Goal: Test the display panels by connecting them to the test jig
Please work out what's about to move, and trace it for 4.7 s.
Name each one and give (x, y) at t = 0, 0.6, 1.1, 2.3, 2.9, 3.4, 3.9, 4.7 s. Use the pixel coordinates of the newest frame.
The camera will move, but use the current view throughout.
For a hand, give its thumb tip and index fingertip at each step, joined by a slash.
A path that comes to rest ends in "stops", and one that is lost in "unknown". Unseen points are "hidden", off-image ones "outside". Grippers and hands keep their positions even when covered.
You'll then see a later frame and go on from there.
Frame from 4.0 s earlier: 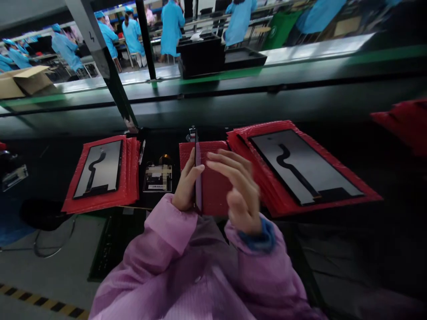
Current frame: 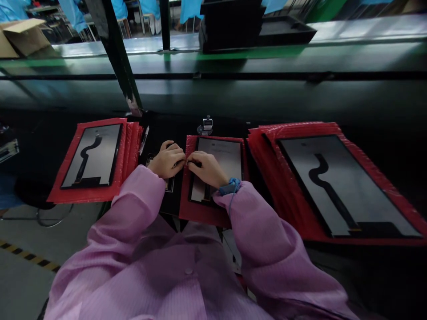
display panel with black flex cable: (217, 172) (217, 172) (216, 171) (193, 175) (88, 163) (88, 158) (89, 152) (89, 152)
red bubble-wrap sleeve: (214, 180) (214, 180) (215, 179) (181, 188) (85, 172) (86, 168) (87, 163) (87, 163)
orange test jig ribbon cable: (184, 160) (174, 150) (165, 142) stops
left hand: (183, 162)/(183, 164) (184, 157)/(184, 162) (209, 194)/(208, 169) (157, 194)/(158, 185) (71, 171)/(67, 171) unknown
right hand: (188, 164)/(189, 168) (191, 161)/(193, 166) (233, 139)/(230, 138) (239, 134)/(232, 137) (217, 146)/(219, 144) (216, 147)/(217, 145) (211, 149)/(212, 148) (292, 213)/(315, 208)

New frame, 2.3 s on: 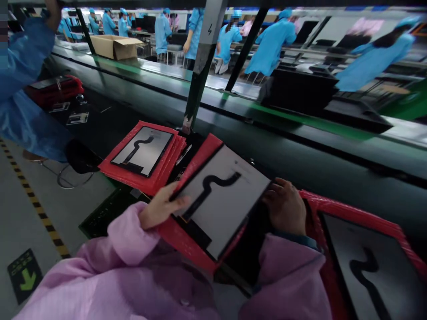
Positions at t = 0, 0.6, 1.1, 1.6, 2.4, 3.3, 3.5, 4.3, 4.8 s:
display panel with black flex cable: (222, 199) (140, 148) (144, 145) (150, 142) stops
red bubble-wrap sleeve: (208, 204) (138, 153) (142, 150) (147, 148) stops
display panel with black flex cable: (377, 271) (377, 271) (377, 271) (377, 271) (394, 287) (277, 235) (250, 223) (243, 218) (244, 213)
red bubble-wrap sleeve: (374, 269) (374, 269) (374, 269) (374, 269) (395, 290) (284, 235) (255, 224) (248, 221) (248, 216)
left hand: (194, 198)/(191, 192) (125, 148)/(121, 146) unknown
right hand: (284, 183)/(273, 183) (254, 185)/(255, 184) (252, 185)/(252, 184) (245, 185)/(247, 185) (318, 291)/(351, 300) (307, 307)/(309, 297) (273, 274)/(270, 260) (276, 253)/(269, 244) (290, 224)/(293, 214)

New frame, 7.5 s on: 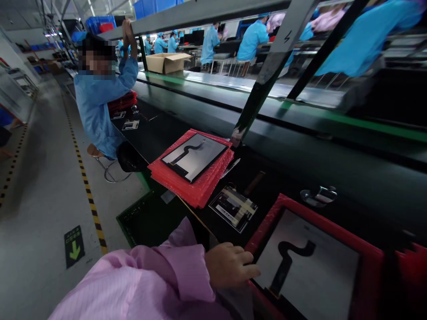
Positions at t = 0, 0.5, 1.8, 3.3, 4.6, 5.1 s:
left hand: (254, 282)/(253, 271) (250, 269)/(250, 267) (264, 266)/(265, 264) (257, 250)/(256, 252) outside/(303, 309) (312, 311)/(324, 274)

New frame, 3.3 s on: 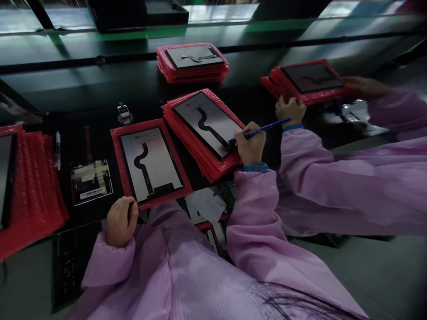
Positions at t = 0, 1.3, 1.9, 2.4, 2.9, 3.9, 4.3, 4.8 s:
blue pen: (258, 131) hidden (175, 184) hidden hidden hidden hidden (172, 153)
orange test jig ribbon cable: (88, 144) (88, 144) (88, 144) (90, 148) (91, 134) (90, 138) (108, 144) (112, 154)
left hand: (134, 204)/(136, 204) (161, 241)/(161, 210) (156, 214)/(145, 188) (111, 162)/(96, 152) (94, 143)/(81, 129) (94, 132)/(101, 138) (107, 143)/(112, 150) (114, 158)/(117, 165)

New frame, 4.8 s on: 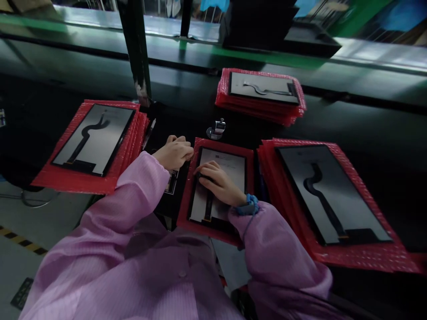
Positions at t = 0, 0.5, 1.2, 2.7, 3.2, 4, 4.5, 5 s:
orange test jig ribbon cable: (190, 151) (193, 163) (194, 164) (195, 170) hidden hidden (180, 164) (180, 164)
left hand: (188, 155)/(186, 162) (187, 163)/(185, 169) (188, 166)/(186, 172) (193, 174)/(186, 177) (197, 180)/(194, 183) (196, 176)/(193, 177) (167, 194)/(167, 181) (174, 197)/(172, 182)
right hand: (197, 176)/(198, 182) (195, 170)/(198, 178) (196, 172)/(196, 178) (196, 177)/(195, 183) (197, 182)/(197, 185) (197, 183)/(197, 184) (211, 166)/(205, 168) (212, 168)/(207, 169)

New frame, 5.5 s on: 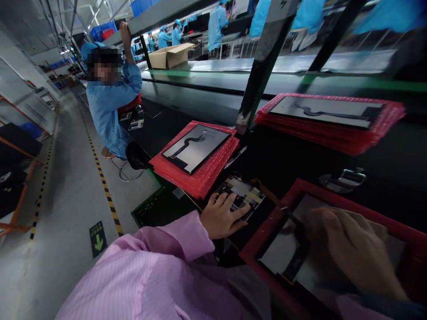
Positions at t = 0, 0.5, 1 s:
left hand: (247, 224)/(248, 207) (244, 216)/(247, 201) (246, 215)/(253, 204)
right hand: (324, 216)/(311, 215) (349, 228)/(340, 223) (378, 307)/(373, 300)

